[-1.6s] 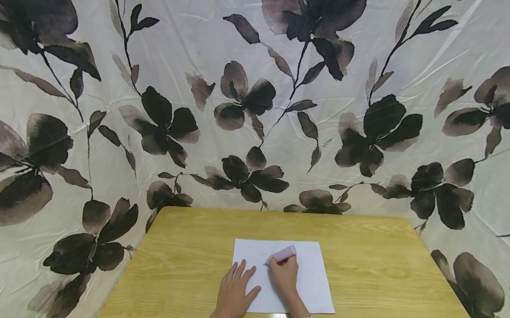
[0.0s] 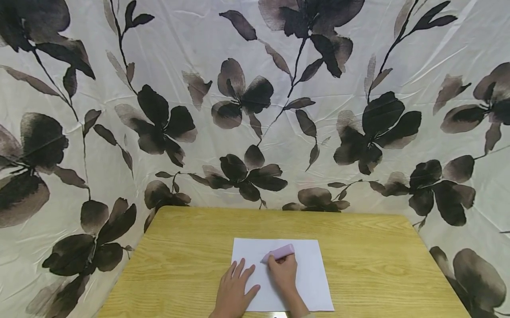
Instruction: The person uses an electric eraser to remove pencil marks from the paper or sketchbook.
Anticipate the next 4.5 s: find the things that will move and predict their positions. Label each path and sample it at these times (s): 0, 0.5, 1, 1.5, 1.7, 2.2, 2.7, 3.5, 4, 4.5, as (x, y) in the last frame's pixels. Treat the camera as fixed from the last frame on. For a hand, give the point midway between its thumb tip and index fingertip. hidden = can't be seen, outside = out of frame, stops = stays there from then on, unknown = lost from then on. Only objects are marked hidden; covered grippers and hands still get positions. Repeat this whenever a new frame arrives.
purple electric eraser: (280, 253) (279, 252) (279, 253) (281, 252) (280, 252) (280, 251) (279, 252) (279, 253) (297, 249) (325, 262)
right hand: (266, 253) (266, 254) (266, 254) (268, 253) (266, 253) (267, 253) (266, 253) (265, 253) (284, 247) (311, 259)

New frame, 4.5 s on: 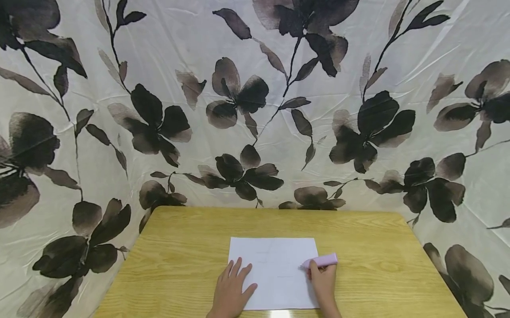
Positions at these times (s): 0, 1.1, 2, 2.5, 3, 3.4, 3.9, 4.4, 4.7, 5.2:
purple electric eraser: (321, 261) (319, 272) stops
right hand: (307, 258) (305, 269) stops

